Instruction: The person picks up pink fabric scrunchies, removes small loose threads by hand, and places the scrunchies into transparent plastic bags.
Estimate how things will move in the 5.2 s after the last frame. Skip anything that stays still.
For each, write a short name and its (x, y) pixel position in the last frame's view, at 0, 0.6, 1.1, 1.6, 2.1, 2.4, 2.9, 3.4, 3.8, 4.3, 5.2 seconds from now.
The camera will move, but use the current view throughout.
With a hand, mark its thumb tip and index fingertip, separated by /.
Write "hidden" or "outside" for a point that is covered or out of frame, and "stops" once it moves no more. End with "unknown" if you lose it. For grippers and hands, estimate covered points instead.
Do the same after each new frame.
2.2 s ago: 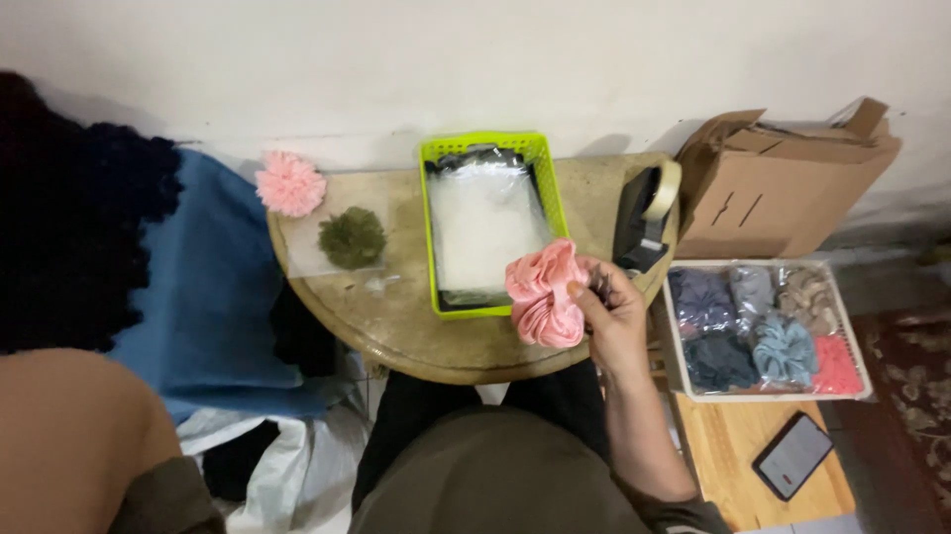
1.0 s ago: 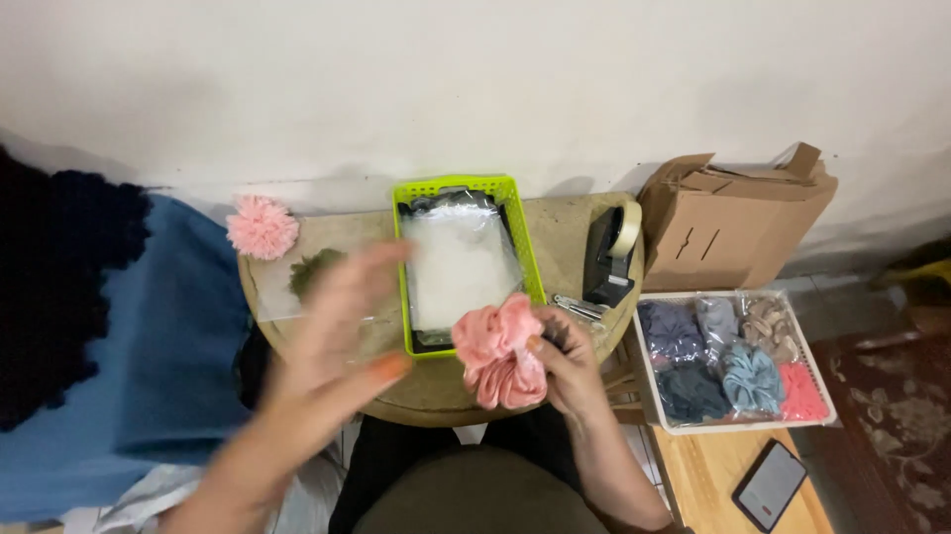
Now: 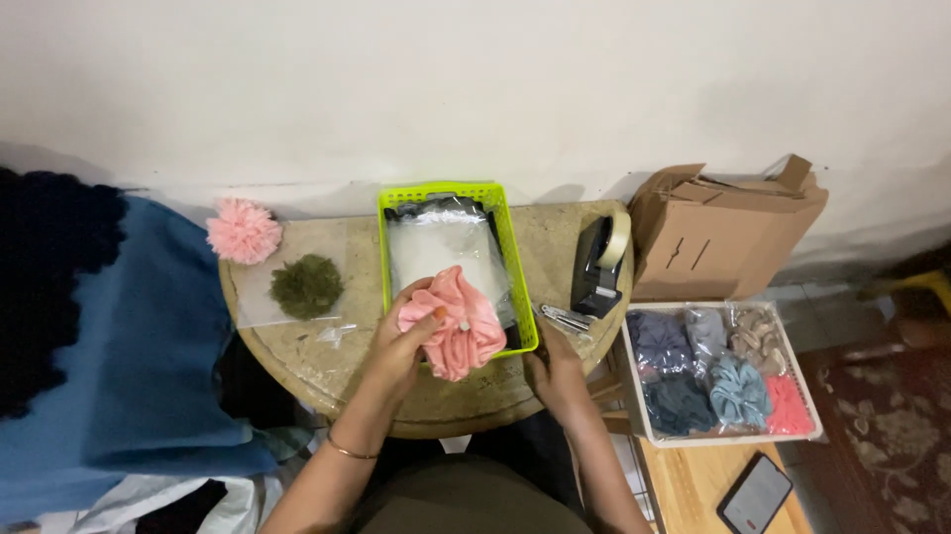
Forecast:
pink satin scrunchie: (452, 323) (488, 343) (501, 348) (493, 353) (492, 343) (494, 324) (572, 330) (591, 384) (581, 390) (580, 389) (495, 333)
left hand: (448, 307)/(433, 273) (475, 359)/(459, 286) (487, 342)/(484, 308) (473, 334)/(479, 311) (465, 320)/(470, 296) (466, 316)/(460, 278) (440, 272)/(440, 246) (497, 327)/(505, 257) (482, 313)/(476, 311) (464, 265)/(436, 265) (459, 239)/(446, 233)
right hand: (528, 354)/(535, 315) (503, 329)/(514, 293) (490, 347)/(504, 309) (475, 344)/(487, 315) (471, 332)/(493, 308) (480, 309)/(497, 294) (562, 318)/(579, 305) (590, 370)/(599, 358) (582, 375)/(589, 361) (577, 373)/(586, 356) (473, 321)/(477, 270)

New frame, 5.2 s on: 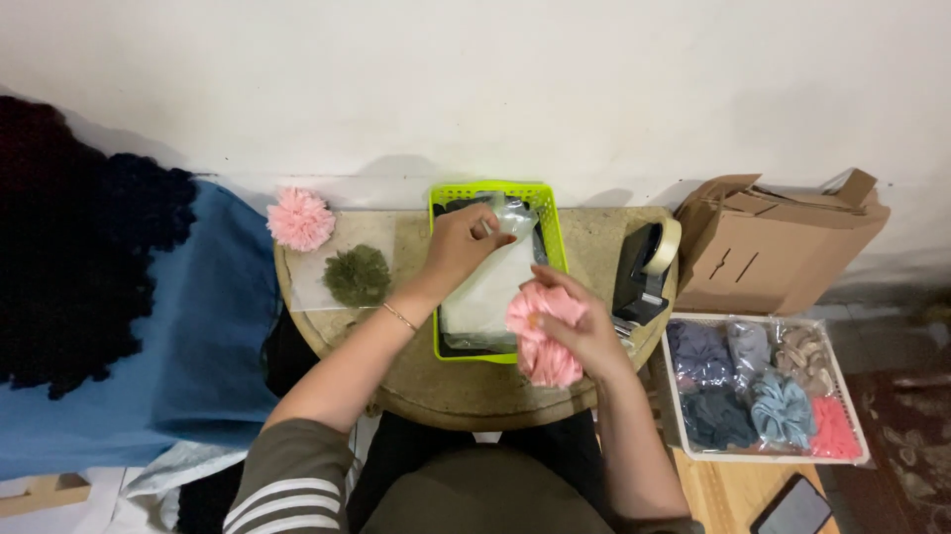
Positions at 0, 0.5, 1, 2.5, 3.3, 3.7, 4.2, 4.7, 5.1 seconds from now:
pink satin scrunchie: (545, 332) (520, 285) (533, 294) (589, 317) (549, 301) (558, 298) (611, 248) (743, 235) (709, 314)
clear plastic bag: (487, 267) (481, 267) (483, 269) (485, 273) (484, 274) (488, 262) (523, 255) (653, 239) (635, 311)
left hand: (510, 238)/(497, 231) (499, 225)/(499, 239) (521, 244)/(505, 242) (523, 317)/(516, 316) (512, 265)/(521, 264) (498, 314)/(514, 262) (494, 320)/(496, 248) (498, 305)/(520, 267) (531, 273)/(554, 268)
right hand: (524, 318)/(530, 268) (496, 275)/(504, 236) (514, 274)/(528, 227) (583, 292)/(584, 291) (528, 288)/(522, 263) (543, 279)/(541, 266) (610, 222)/(619, 219) (766, 204)/(781, 198) (732, 298)/(748, 289)

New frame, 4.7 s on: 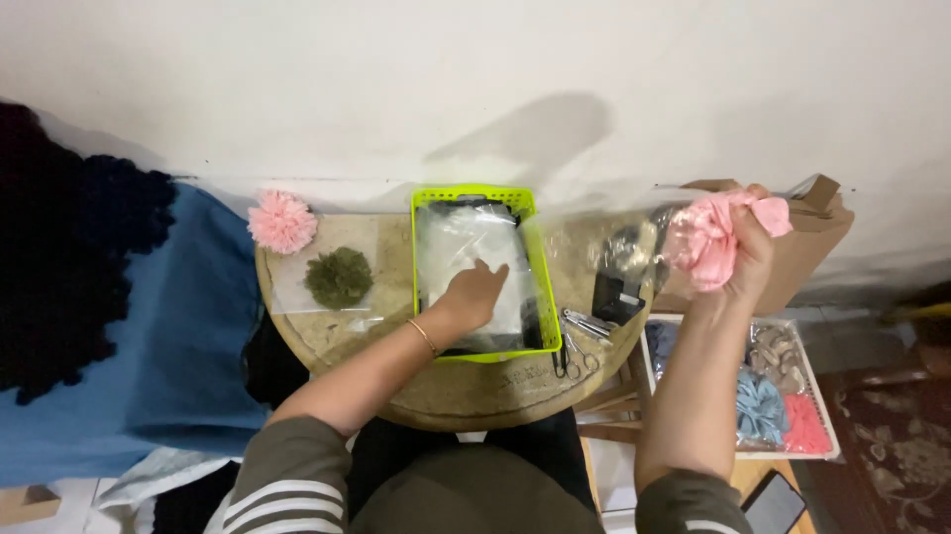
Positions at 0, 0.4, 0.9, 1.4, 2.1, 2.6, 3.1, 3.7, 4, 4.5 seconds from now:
pink satin scrunchie: (716, 236) (685, 312) (678, 335) (609, 425) (563, 392) (560, 395) (571, 408) (548, 406) (536, 408) (530, 400)
clear plastic bag: (632, 240) (614, 309) (572, 316) (508, 357) (512, 361) (515, 357) (517, 355) (520, 376) (535, 345) (509, 336)
left hand: (483, 307)/(505, 270) (513, 273)/(537, 268) (495, 314)/(479, 246) (508, 332)/(495, 249) (506, 356)/(523, 271) (498, 362)/(537, 299) (498, 351)/(517, 308) (508, 360)/(527, 345) (517, 368)/(525, 316) (485, 345)/(503, 309)
right hand: (737, 206)/(750, 200) (706, 295)/(721, 287) (692, 318)/(703, 297) (596, 403)/(593, 365) (539, 367)/(528, 334) (543, 361)/(536, 350) (552, 381)/(551, 353) (536, 382)/(530, 366) (522, 395)/(517, 368) (527, 391)/(517, 383)

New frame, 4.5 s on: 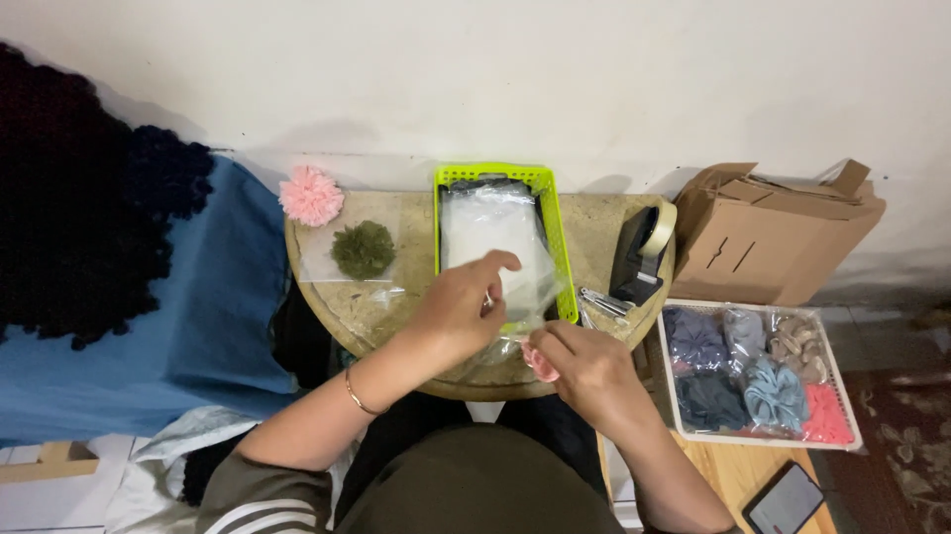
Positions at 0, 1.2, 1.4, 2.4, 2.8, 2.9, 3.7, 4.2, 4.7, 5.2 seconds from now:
pink satin scrunchie: (539, 362) (563, 379) (568, 463) (588, 306) (554, 284) (548, 282) (522, 319) (543, 325) (536, 321) (528, 329)
clear plastic bag: (520, 300) (499, 279) (496, 276) (526, 273) (555, 273) (553, 276) (546, 333) (562, 331) (548, 324) (551, 330)
left hand: (497, 307)/(515, 273) (496, 302)/(509, 268) (501, 314)/(515, 276) (550, 322)/(575, 273) (584, 348)/(604, 324) (589, 358)/(606, 338) (518, 316)/(516, 293) (513, 333)/(545, 297) (474, 263)/(549, 273) (477, 258)/(554, 281)
right hand: (536, 353)/(527, 346) (558, 354)/(562, 332) (564, 440)/(560, 433) (587, 314)/(594, 311) (576, 319)/(581, 296) (563, 324)/(570, 297) (547, 314)/(549, 281) (589, 321)/(574, 281) (592, 317)/(591, 275) (584, 355)/(565, 338)

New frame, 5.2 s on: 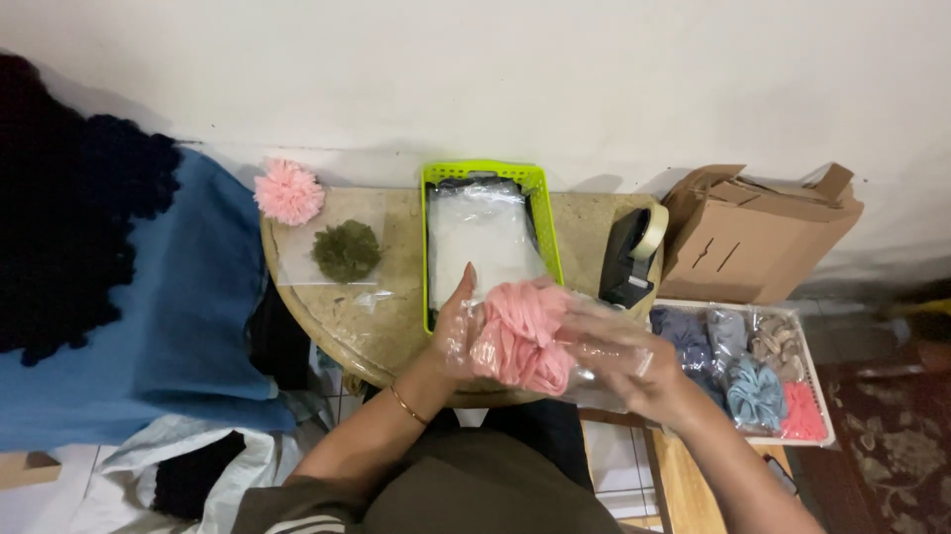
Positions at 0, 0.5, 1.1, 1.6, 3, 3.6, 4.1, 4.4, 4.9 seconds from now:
pink satin scrunchie: (522, 337) (514, 336) (506, 333) (531, 345) (524, 346) (498, 290) (524, 300) (517, 327) (510, 331)
clear plastic bag: (545, 338) (546, 342) (545, 347) (568, 351) (578, 354) (537, 273) (545, 275) (522, 299) (532, 314)
left hand: (468, 260)/(548, 285) (485, 228)/(552, 289) (507, 317)/(532, 291) (532, 337)/(556, 311) (554, 356)/(555, 343) (497, 306)/(503, 278) (463, 306)/(443, 231) (512, 336)/(502, 232) (510, 319)/(516, 305)
right hand: (581, 367)/(562, 349) (518, 391)/(519, 336) (504, 370)/(515, 316) (542, 384)/(533, 332) (540, 372)/(522, 320) (648, 332)/(654, 296) (584, 287)/(565, 273) (564, 299)/(542, 294) (591, 303)/(580, 281)

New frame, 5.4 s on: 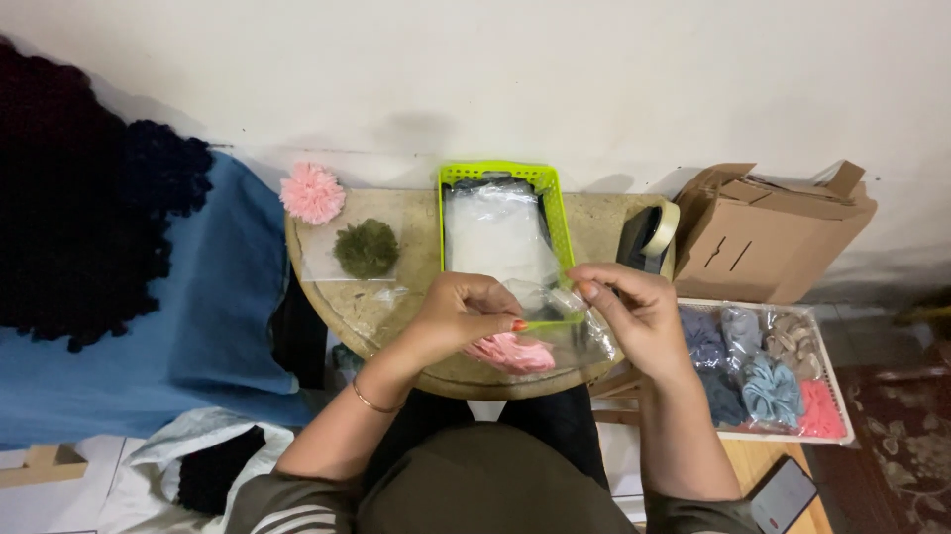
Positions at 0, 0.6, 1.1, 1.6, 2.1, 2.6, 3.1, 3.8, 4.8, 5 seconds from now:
pink satin scrunchie: (511, 352) (501, 395) (494, 380) (473, 380) (481, 369) (486, 367) (490, 371) (480, 395) (431, 450) (421, 450)
clear plastic bag: (542, 326) (526, 373) (508, 352) (494, 349) (499, 340) (506, 342) (516, 351) (502, 364) (451, 421) (442, 422)
black thread snips: (582, 333) (582, 333) (582, 333) (582, 333) (597, 319) (608, 309) (615, 362) (569, 358) (528, 377) (531, 369)
left hand: (519, 324)/(523, 307) (522, 345)/(527, 333) (508, 345)/(506, 332) (482, 347)/(480, 332) (487, 330)/(485, 318) (492, 337)/(491, 330) (497, 344)/(498, 344) (494, 359)/(490, 353) (464, 382)/(468, 368) (458, 385)/(458, 369)
right hand: (582, 286)/(571, 277) (544, 333)/(539, 332) (532, 345)/(534, 348) (636, 321)/(636, 314) (571, 327)/(584, 303) (612, 318)/(615, 298) (570, 353)/(608, 325) (539, 336)/(543, 316) (552, 354)/(516, 333) (543, 357)/(516, 335)

